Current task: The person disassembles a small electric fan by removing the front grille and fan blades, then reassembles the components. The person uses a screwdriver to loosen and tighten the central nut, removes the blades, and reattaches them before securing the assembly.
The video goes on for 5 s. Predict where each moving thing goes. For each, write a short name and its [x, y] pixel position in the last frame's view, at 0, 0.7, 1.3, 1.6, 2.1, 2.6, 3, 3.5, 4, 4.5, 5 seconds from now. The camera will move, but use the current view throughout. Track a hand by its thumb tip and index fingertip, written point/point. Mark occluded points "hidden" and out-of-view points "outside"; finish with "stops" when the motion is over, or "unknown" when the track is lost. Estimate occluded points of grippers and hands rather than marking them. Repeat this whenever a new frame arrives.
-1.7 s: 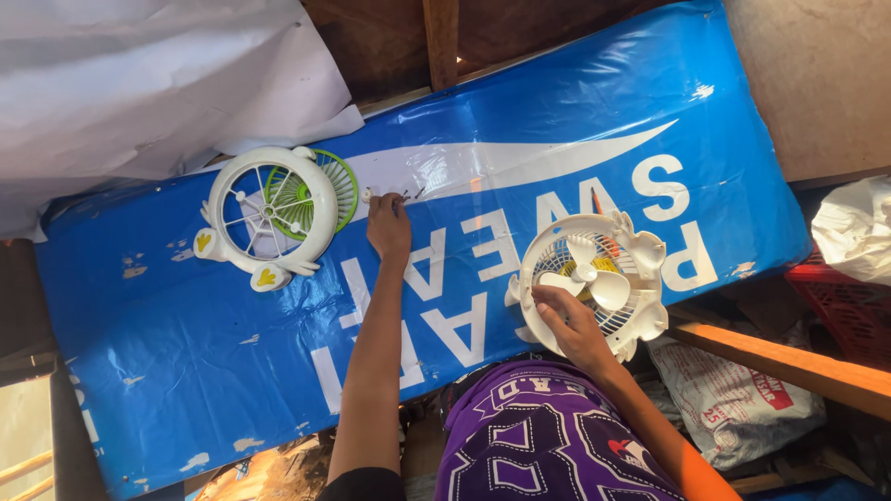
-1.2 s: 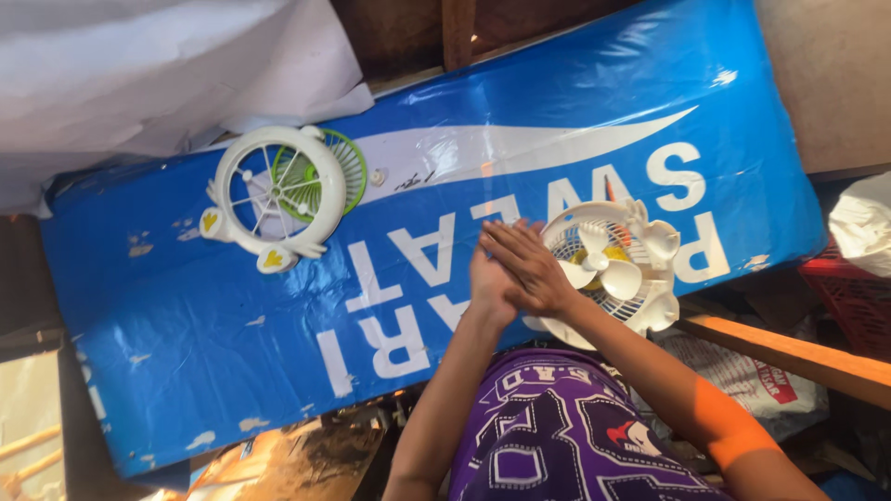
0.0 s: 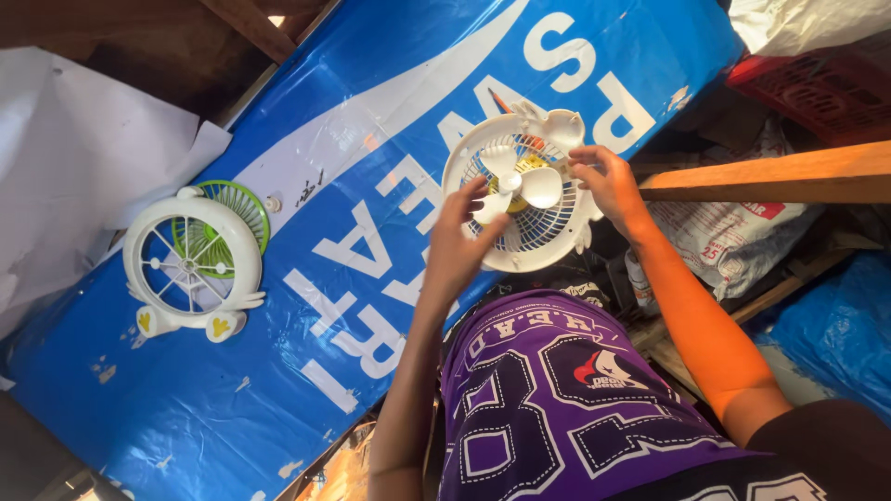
white fan rear housing with grille: [521, 192] [520, 197] [531, 203] stops
fan motor with yellow bracket and white blades: [512, 185] [521, 187] [517, 204] [512, 214] [508, 212] [510, 214] [504, 218] [503, 221] [505, 224] [502, 225] [496, 234]
left hand: [506, 222]/[482, 181] [518, 224]/[494, 161] [524, 231]/[485, 192] [524, 236]/[482, 205] [516, 231]/[488, 202] [509, 246]/[488, 206] [497, 235]/[487, 213] [492, 241]/[484, 215] [495, 245]/[484, 215] [505, 250]/[484, 215] [466, 230]/[465, 202]
right hand: [577, 168]/[572, 153] [556, 204]/[535, 200] [544, 202]/[540, 196] [526, 213]/[535, 198] [533, 212]/[538, 203] [535, 214]/[530, 192] [524, 219]/[525, 197] [525, 223]/[522, 205] [526, 221]/[524, 206] [526, 227]/[520, 209] [522, 239]/[518, 219]

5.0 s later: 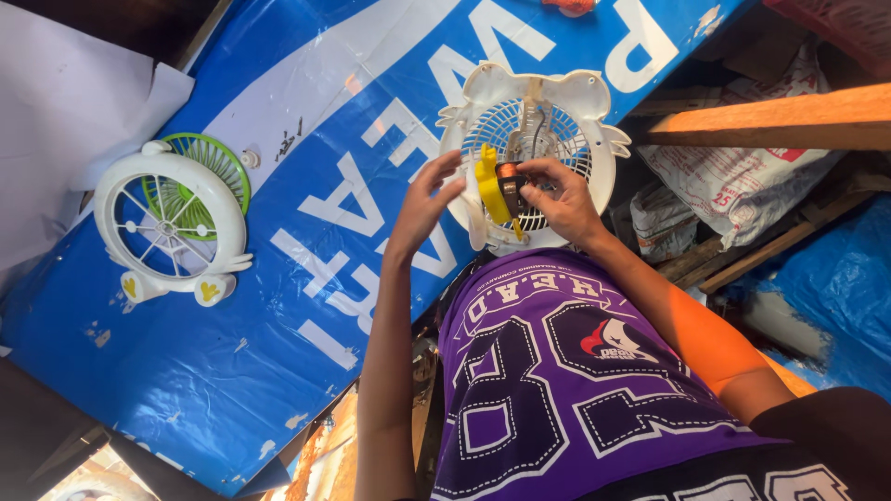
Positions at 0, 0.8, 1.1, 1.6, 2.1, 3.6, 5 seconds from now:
white fan rear housing with grille: [528, 156] [524, 160] [526, 157] [543, 148] [525, 151] [452, 147] [455, 165]
fan motor with yellow bracket and white blades: [496, 188] [495, 193] [498, 191] [513, 150] [494, 143] [418, 120] [425, 142]
left hand: [462, 186]/[460, 154] [489, 174]/[489, 152] [494, 163]/[482, 130] [499, 202]/[479, 173] [461, 189]/[413, 152] [432, 145]/[391, 112] [440, 170]/[399, 146]
right hand: [524, 191]/[519, 169] [513, 197]/[509, 175] [515, 192]/[514, 170] [542, 144]/[543, 147] [526, 120]/[529, 132] [446, 166]/[433, 141] [491, 154]/[470, 153]

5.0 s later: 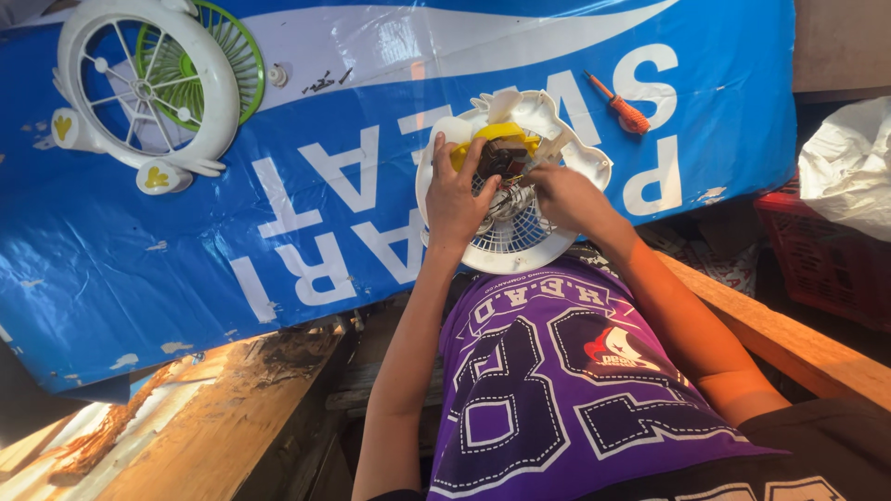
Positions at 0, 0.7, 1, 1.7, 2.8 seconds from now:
right hand: [541, 194]/[522, 183] [517, 199]/[504, 186] [522, 212]/[500, 190] [532, 175]/[531, 130] [527, 167]/[523, 145]

